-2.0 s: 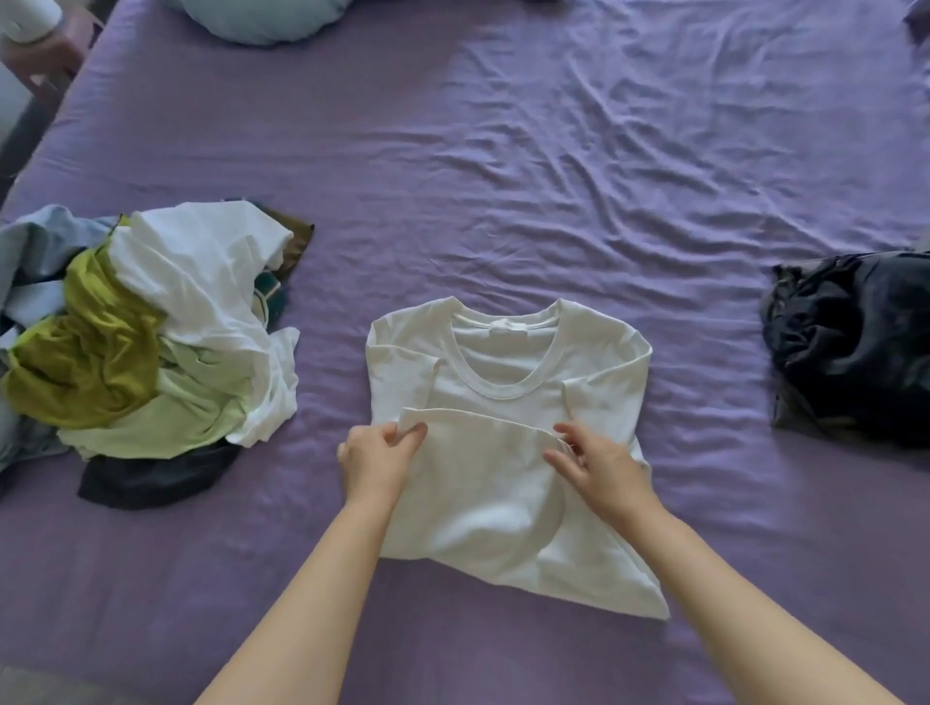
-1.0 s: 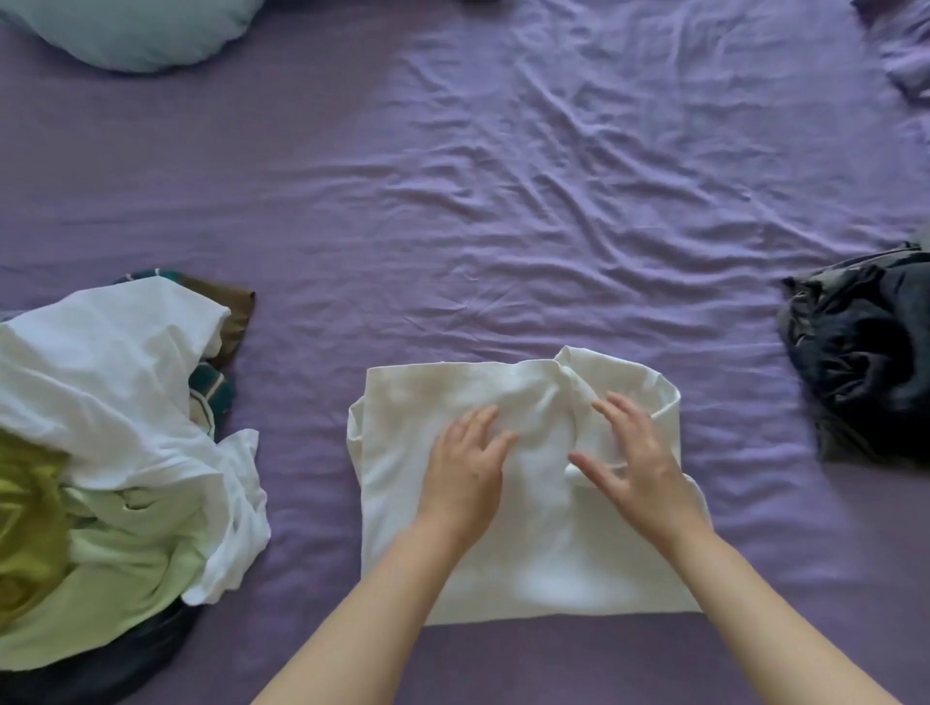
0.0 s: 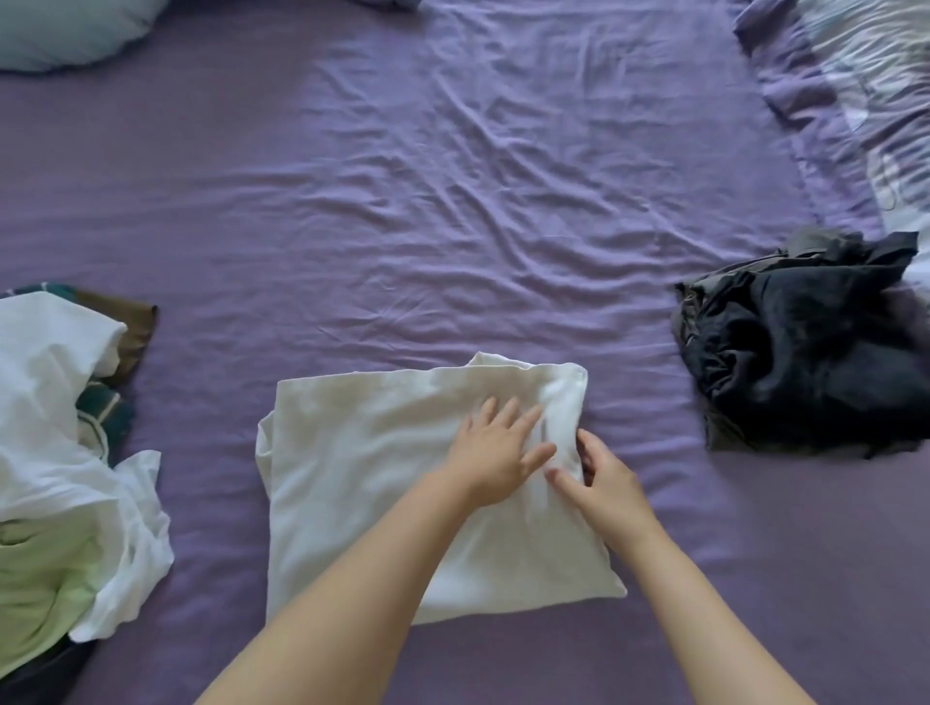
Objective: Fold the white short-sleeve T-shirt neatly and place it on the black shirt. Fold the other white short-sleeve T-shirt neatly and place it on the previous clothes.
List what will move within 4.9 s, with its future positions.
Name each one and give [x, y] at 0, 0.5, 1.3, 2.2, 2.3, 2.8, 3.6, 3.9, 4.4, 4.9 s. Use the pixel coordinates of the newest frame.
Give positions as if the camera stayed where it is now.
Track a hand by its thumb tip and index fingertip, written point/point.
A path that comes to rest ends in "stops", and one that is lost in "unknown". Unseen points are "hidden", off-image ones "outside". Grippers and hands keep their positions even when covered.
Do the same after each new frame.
white short-sleeve T-shirt: [433, 494] [361, 509] [351, 508] [844, 353] [913, 338] [838, 336] [812, 309] stops
left hand: [546, 440]/[533, 398] [288, 431]/[349, 408] [305, 479]/[304, 481] [791, 276]/[802, 269] [859, 257]/[871, 250] [837, 356]/[839, 277] [759, 445]/[711, 421] [628, 589]/[576, 554] outside outside
right hand: [548, 468]/[560, 430] [336, 503]/[346, 423] [379, 491]/[393, 474] outside outside [896, 351]/[891, 308] [793, 438]/[784, 387] [683, 572]/[661, 517] outside outside

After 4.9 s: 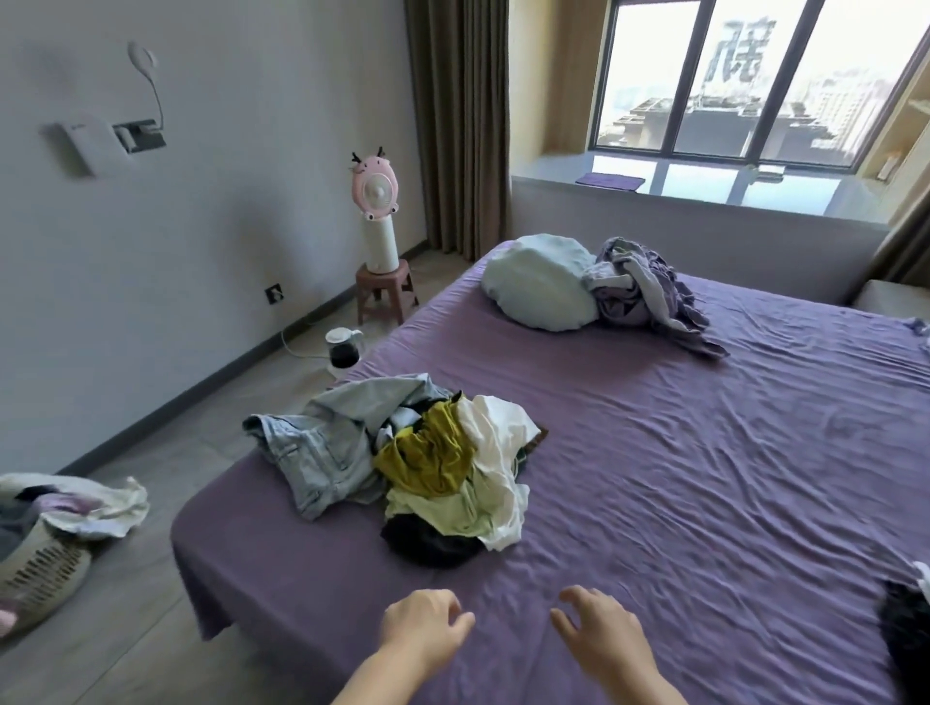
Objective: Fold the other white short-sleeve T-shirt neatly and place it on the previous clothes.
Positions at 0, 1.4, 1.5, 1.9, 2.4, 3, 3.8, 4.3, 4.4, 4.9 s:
white short-sleeve T-shirt: [498, 454] [492, 436] [492, 431] [545, 429] [665, 450] [777, 522] [701, 489] [741, 526] [718, 509] [664, 463]
left hand: [478, 607]/[462, 605] [472, 434]/[479, 434] [480, 423]/[490, 415] [549, 371]/[548, 376] [702, 323]/[689, 314] [852, 340]/[829, 346] [807, 390]/[832, 317] [812, 394]/[789, 394] [836, 373]/[812, 381] [685, 329]/[666, 314]
right hand: [547, 601]/[552, 583] [492, 452]/[494, 452] [494, 434]/[496, 436] [572, 366]/[571, 369] [754, 363]/[750, 366] [879, 345]/[919, 390] [819, 323]/[808, 335] [868, 362]/[888, 411] [849, 388]/[863, 392] [894, 365]/[896, 387]

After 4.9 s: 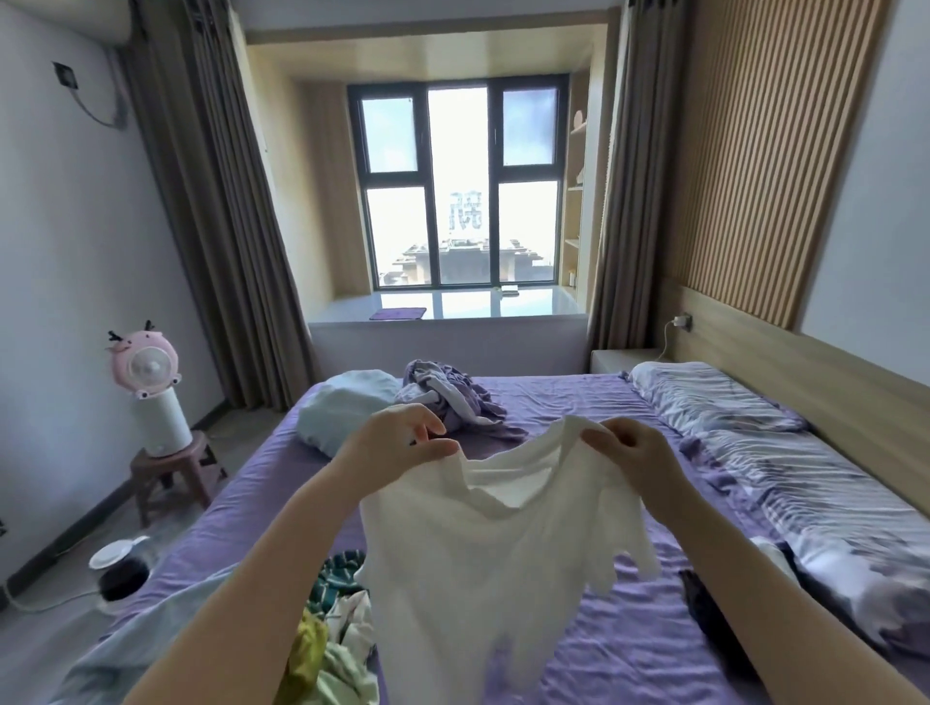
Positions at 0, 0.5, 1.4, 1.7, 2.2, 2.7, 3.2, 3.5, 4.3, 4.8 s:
white short-sleeve T-shirt: [491, 560] [510, 601] [530, 682] outside outside [557, 677] [541, 662] [543, 662] [550, 673] [562, 682]
left hand: [456, 447]/[442, 438] [423, 460]/[409, 472] [440, 520]/[417, 551] [456, 516]/[429, 549] [514, 637]/[496, 651] [494, 582]/[477, 593] [492, 579]/[486, 573] [567, 584]/[581, 569] [591, 605]/[592, 591] [519, 638]/[526, 611]
right hand: [584, 431]/[590, 445] [609, 449]/[612, 465] [694, 543]/[695, 530] [676, 547]/[681, 539] [623, 614]/[629, 623] [595, 575]/[602, 584] [573, 581]/[575, 577] [595, 609]/[599, 597] [648, 624]/[644, 612] [581, 653]/[583, 632]

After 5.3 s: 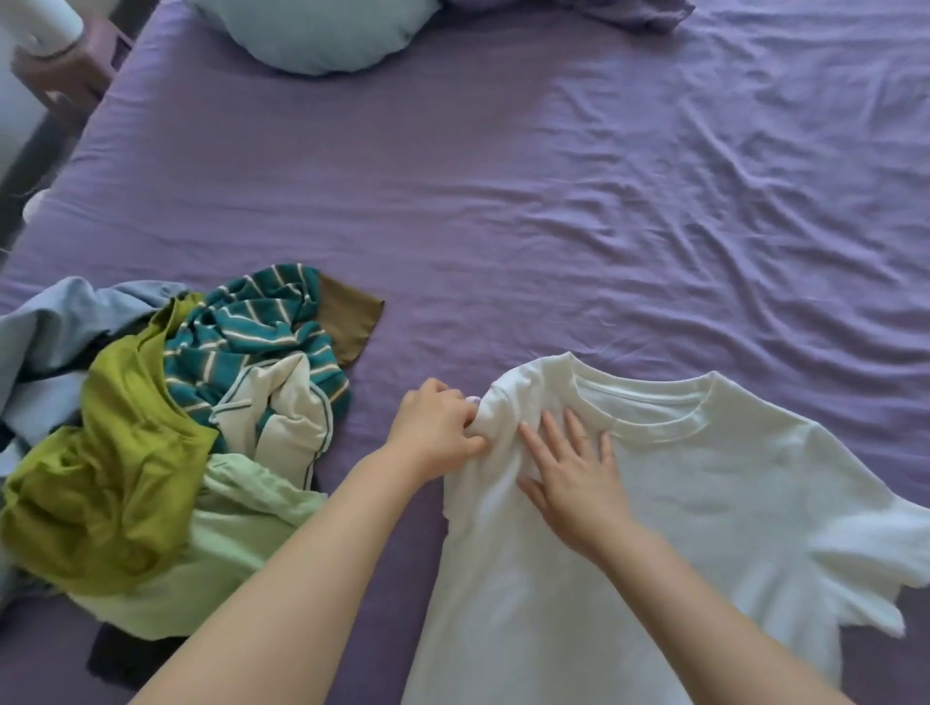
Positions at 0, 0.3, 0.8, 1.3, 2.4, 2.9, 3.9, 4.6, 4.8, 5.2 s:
white short-sleeve T-shirt: [639, 567] [639, 575] [618, 570] [610, 579] [634, 666] outside outside [622, 678] [616, 663] [614, 659]
left hand: [485, 432]/[468, 423] [469, 440]/[460, 427] [426, 402]/[385, 375] [414, 467]/[382, 406] outside outside outside outside outside/[745, 659] outside/[736, 610]
right hand: [517, 467]/[522, 414] [502, 466]/[516, 406] [473, 459]/[496, 405] [459, 492]/[484, 434] outside outside outside outside outside outside/[777, 659]

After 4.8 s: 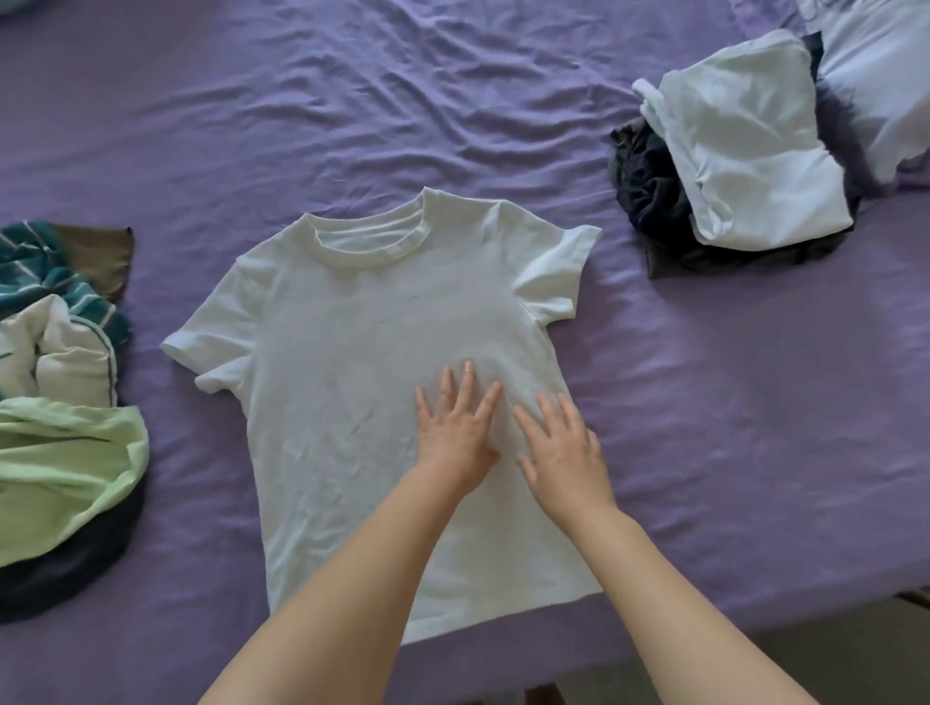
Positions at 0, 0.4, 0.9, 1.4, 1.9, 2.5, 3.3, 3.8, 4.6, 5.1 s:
white short-sleeve T-shirt: [407, 414] [410, 415] [398, 379] [413, 363] [419, 385] [402, 358] [401, 387] [411, 416] [418, 419] [396, 371]
left hand: [498, 442]/[495, 373] [493, 436]/[472, 340] [525, 314]/[502, 236] [459, 316]/[414, 269] [426, 342]/[392, 294] [212, 325]/[164, 322] [323, 340]/[291, 292] [410, 569]/[399, 537] [429, 592]/[427, 580] [363, 410]/[349, 419]
right hand: [514, 448]/[515, 399] [517, 428]/[517, 365] [549, 276]/[577, 261] [490, 264]/[482, 208] [464, 299]/[465, 255] [269, 349]/[267, 307] [375, 438]/[397, 412] [448, 548]/[426, 507] [491, 574]/[489, 565] [441, 391]/[450, 393]

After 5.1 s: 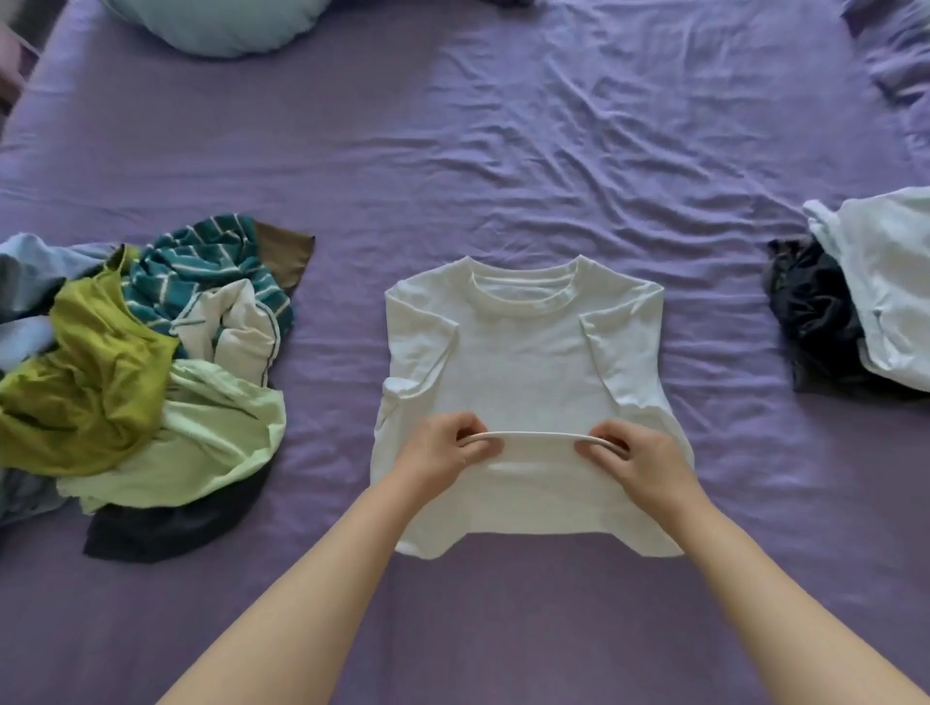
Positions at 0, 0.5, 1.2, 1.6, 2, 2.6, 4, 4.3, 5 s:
white short-sleeve T-shirt: [526, 414] [529, 364] [521, 357] [519, 358] [539, 360] [543, 350] [605, 357] [602, 360] [826, 266]
left hand: [499, 445]/[485, 450] [450, 276]/[458, 278] [568, 300]/[579, 306] [607, 313]/[608, 274] [490, 341]/[503, 304] [365, 295]/[377, 318] [600, 309]/[594, 312] [564, 345]/[529, 338] [790, 210]/[808, 195]
right hand: [578, 446]/[587, 450] [596, 277]/[594, 286] [609, 328]/[602, 269] [652, 273]/[637, 256] [551, 360]/[535, 331] [413, 298]/[414, 265] [657, 358]/[690, 313] [639, 344]/[651, 339] outside

